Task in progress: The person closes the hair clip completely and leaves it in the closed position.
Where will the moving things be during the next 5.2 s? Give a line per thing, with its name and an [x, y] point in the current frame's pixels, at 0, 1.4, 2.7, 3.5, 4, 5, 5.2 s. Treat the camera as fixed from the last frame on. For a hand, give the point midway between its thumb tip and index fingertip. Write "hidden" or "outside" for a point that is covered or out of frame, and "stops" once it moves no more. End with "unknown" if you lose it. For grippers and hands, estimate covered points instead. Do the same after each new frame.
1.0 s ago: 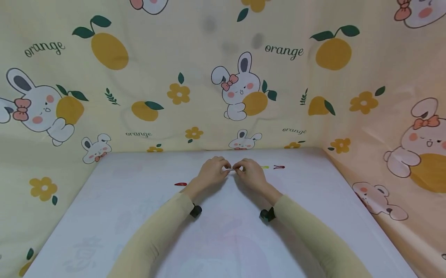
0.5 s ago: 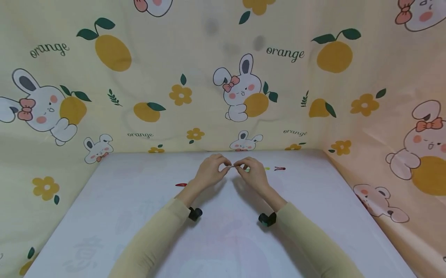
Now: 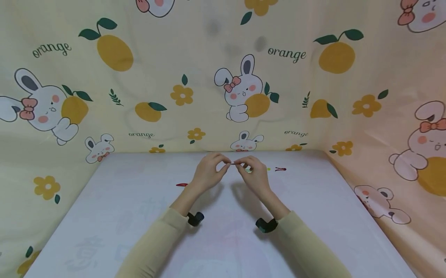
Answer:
red snap hair clip: [233, 164] [229, 171] stops
left hand: [234, 164] [230, 170] [228, 174] stops
right hand: [241, 163] [236, 170] [235, 175] [237, 173] [236, 173] [234, 173] [233, 174]

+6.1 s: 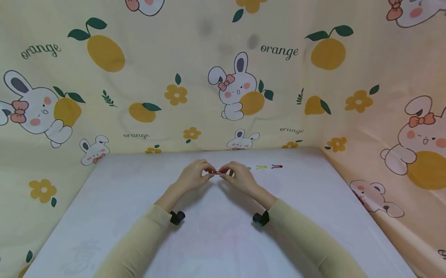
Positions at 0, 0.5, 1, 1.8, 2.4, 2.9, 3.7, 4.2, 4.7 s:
red snap hair clip: [216, 173] [213, 178] [212, 182] stops
left hand: [218, 174] [213, 179] [211, 182] [211, 184] [211, 183] [213, 176] [227, 162] [231, 161] [237, 163]
right hand: [224, 174] [220, 181] [218, 182] [218, 183] [218, 181] [227, 170] [250, 158] [254, 163] [252, 168]

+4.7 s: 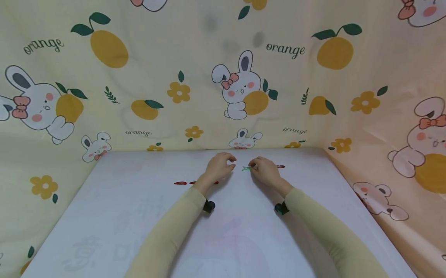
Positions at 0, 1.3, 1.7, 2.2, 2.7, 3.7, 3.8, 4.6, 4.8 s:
green snap hair clip: [247, 168] [244, 165] [243, 162] [240, 160] [236, 162] [234, 170] [234, 170] [235, 174] [235, 175]
left hand: [239, 163] [242, 166] [243, 165] [240, 162] [235, 161] [233, 171] [233, 172] [234, 175] [234, 175]
right hand: [255, 168] [253, 165] [252, 163] [250, 159] [247, 164] [244, 172] [244, 172] stops

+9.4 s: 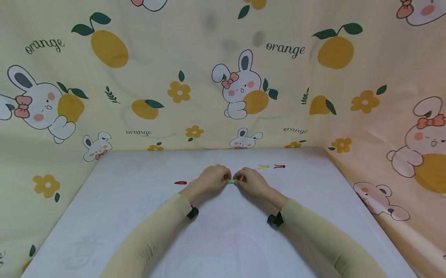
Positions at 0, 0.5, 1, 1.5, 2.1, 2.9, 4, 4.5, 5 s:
left hand: [233, 181] [233, 182] [233, 182] [233, 182] [237, 176] [248, 168] [257, 165] stops
right hand: [239, 181] [238, 182] [238, 182] [239, 180] [250, 168] [270, 162] [273, 166] [272, 166] [269, 165]

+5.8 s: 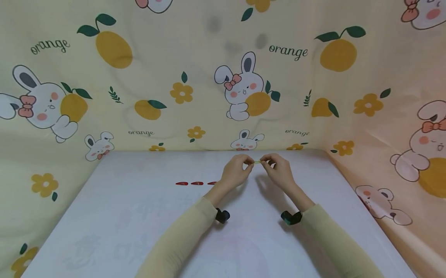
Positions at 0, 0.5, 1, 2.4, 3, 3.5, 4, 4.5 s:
yellow snap hair clip: [257, 162] [249, 161] [242, 164] [237, 171] [235, 173] [236, 174] stops
left hand: [257, 165] [248, 163] [241, 162] [237, 172] [235, 174] stops
right hand: [266, 161] [258, 160] [252, 163] [247, 171] [245, 174] stops

